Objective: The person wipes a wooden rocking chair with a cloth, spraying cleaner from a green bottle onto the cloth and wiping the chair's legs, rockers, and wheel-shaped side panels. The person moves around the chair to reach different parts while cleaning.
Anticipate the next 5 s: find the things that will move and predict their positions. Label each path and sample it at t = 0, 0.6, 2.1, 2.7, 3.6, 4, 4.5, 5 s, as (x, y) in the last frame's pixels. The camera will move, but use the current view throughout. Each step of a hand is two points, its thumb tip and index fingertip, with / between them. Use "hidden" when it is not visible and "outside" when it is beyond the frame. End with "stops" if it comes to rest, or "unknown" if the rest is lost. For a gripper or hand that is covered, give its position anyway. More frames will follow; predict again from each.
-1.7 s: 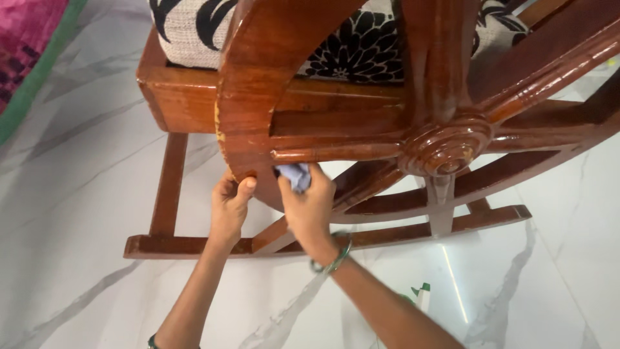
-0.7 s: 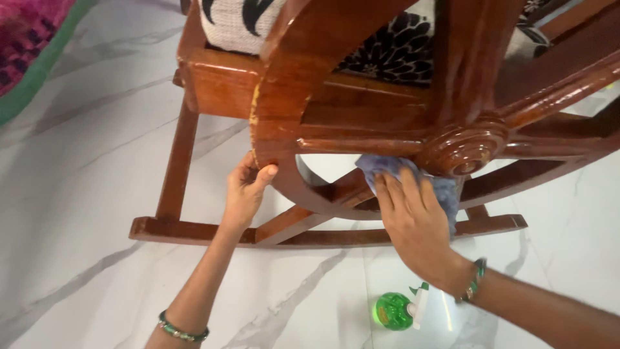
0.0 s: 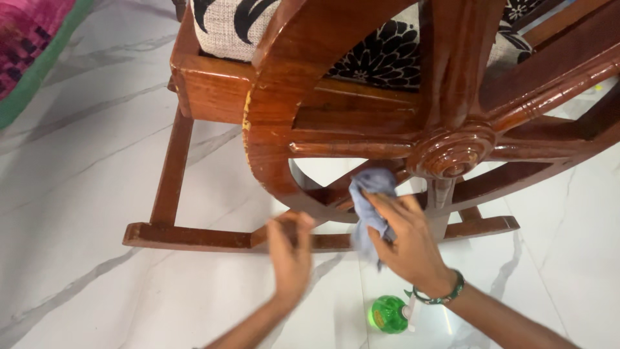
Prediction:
blue cleaning cloth: (373, 208) (373, 263) (395, 197) (400, 257) (442, 267) (423, 276) (422, 276) (428, 273)
green spray bottle: (391, 314) (391, 314) (391, 314) (391, 314) (391, 314) (402, 314) (405, 316) (406, 317)
left hand: (313, 220)/(298, 212) (371, 260)/(366, 242) (305, 209)/(315, 185) (341, 282)/(358, 252) (397, 310)/(388, 280) (404, 328)/(401, 291) (399, 319)/(403, 299) (401, 327)/(402, 299)
right hand: (369, 228)/(370, 193) (374, 264)/(383, 211) (389, 202)/(397, 187) (405, 250)/(402, 237) (438, 276)/(450, 259) (428, 286)/(426, 267) (429, 284)/(420, 266) (434, 281)/(434, 257)

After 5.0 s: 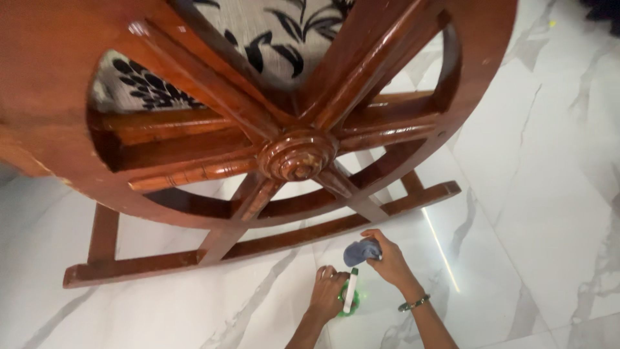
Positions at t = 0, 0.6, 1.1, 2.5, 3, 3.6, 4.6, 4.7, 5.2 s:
blue cleaning cloth: (361, 252) (353, 176) (359, 185) (340, 179) (339, 186) (334, 199) (440, 121) (379, 131) (401, 118)
left hand: (351, 306)/(350, 278) (285, 196)/(245, 180) (282, 187)/(257, 176) (280, 190)/(249, 178) (279, 188)/(250, 178) (278, 188)/(250, 175) (279, 189)/(248, 179) (280, 190)/(248, 179) (277, 190)/(245, 173)
right hand: (368, 258)/(365, 236) (357, 188)/(361, 174) (357, 191)/(357, 179) (334, 199)/(339, 185) (335, 199)/(342, 186) (324, 201)/(337, 195) (423, 135)/(435, 130) (367, 144)/(381, 134) (396, 139)/(410, 114)

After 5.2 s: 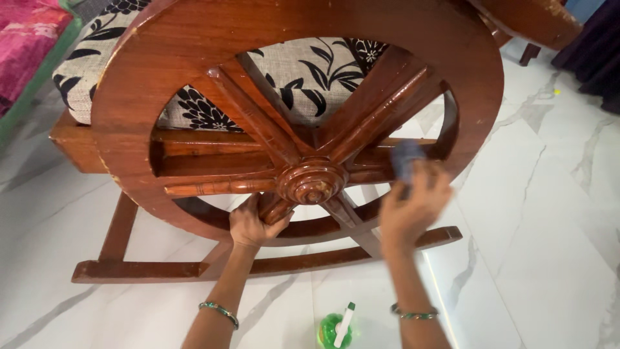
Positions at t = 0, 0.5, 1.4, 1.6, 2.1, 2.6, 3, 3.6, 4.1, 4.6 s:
blue cleaning cloth: (408, 161) (458, 177) (405, 197) (393, 250) (366, 284) (362, 284) (333, 274) (207, 274) (243, 273) (279, 269)
left hand: (289, 213)/(262, 195) (288, 214)/(261, 198) (291, 217)/(260, 200) (310, 268)/(295, 245) (341, 330)/(349, 303) (340, 327)/(350, 310) (295, 348)/(311, 300) (131, 281)/(96, 251) (146, 319)/(101, 300) outside/(146, 344)
right hand: (402, 178)/(416, 158) (455, 177)/(469, 175) (403, 199)/(414, 188) (390, 246)/(400, 236) (368, 284)/(368, 274) (364, 285)/(363, 275) (336, 279)/(337, 267) (218, 282)/(214, 272) (254, 274)/(248, 266) (277, 281)/(260, 279)

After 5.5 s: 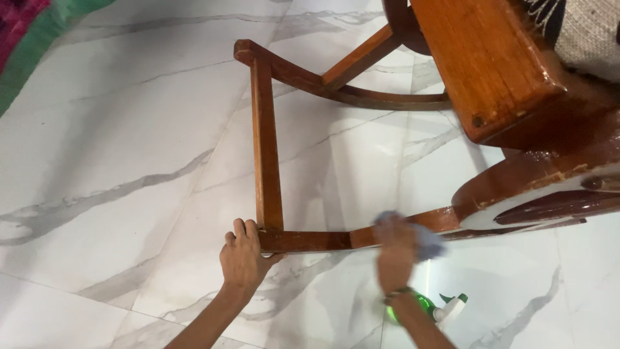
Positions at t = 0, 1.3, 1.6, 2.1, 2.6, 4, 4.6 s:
blue cleaning cloth: (411, 236) (291, 249) (308, 255) (307, 249) (327, 258) (321, 233) (288, 175)
left hand: (285, 257)/(253, 233) (229, 258)/(232, 233) (214, 239)/(231, 237) (242, 242)/(240, 226) (270, 249)/(263, 226) (264, 215)/(265, 233) (255, 207)/(267, 228)
right hand: (390, 250)/(381, 223) (293, 268)/(273, 256) (308, 267)/(293, 246) (299, 268)/(294, 264) (313, 280)/(300, 268) (326, 255)/(316, 234) (278, 190)/(267, 183)

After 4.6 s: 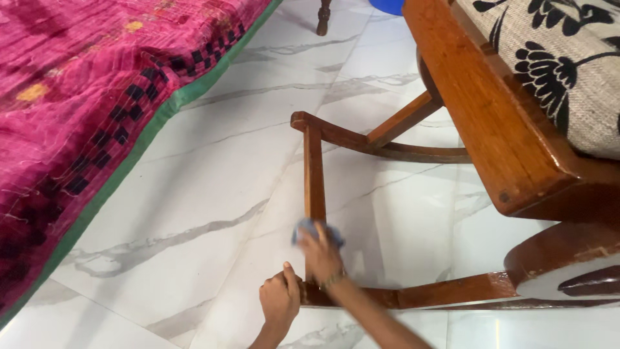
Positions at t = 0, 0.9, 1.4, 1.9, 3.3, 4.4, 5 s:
blue cleaning cloth: (316, 234) (325, 277) (379, 285) (410, 290) outside outside outside
left hand: (288, 264)/(299, 285) (293, 268)/(295, 282) (313, 283)/(300, 286) (345, 285)/(331, 255) (380, 224)/(368, 196) (549, 132)/(529, 102) (527, 126)/(510, 112)
right hand: (308, 248)/(298, 242) (328, 309)/(313, 280) (384, 308)/(378, 285) (396, 305)/(394, 289) outside outside outside

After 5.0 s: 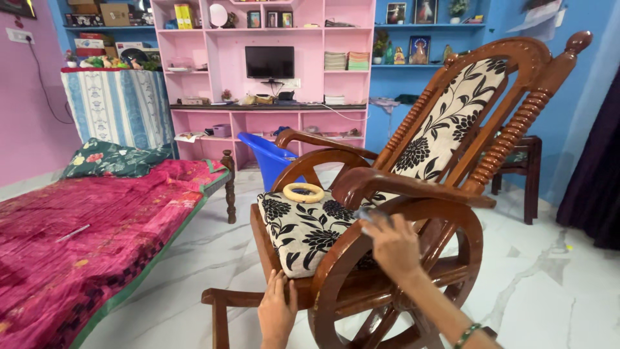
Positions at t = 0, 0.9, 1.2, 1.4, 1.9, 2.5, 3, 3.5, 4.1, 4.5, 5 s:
blue cleaning cloth: (374, 216) (354, 227) (367, 165) (428, 179) (362, 168) (415, 335) outside outside outside outside outside
left hand: (292, 282)/(285, 277) (284, 286)/(281, 282) (287, 288)/(284, 283) (284, 286)/(280, 280) (288, 287)/(284, 281) (295, 313)/(282, 297) outside outside outside outside outside
right hand: (380, 228)/(369, 219) (365, 248)/(345, 235) (374, 175)/(370, 175) (421, 174)/(423, 173) (369, 178)/(361, 173) (418, 310)/(417, 311) outside outside outside outside outside

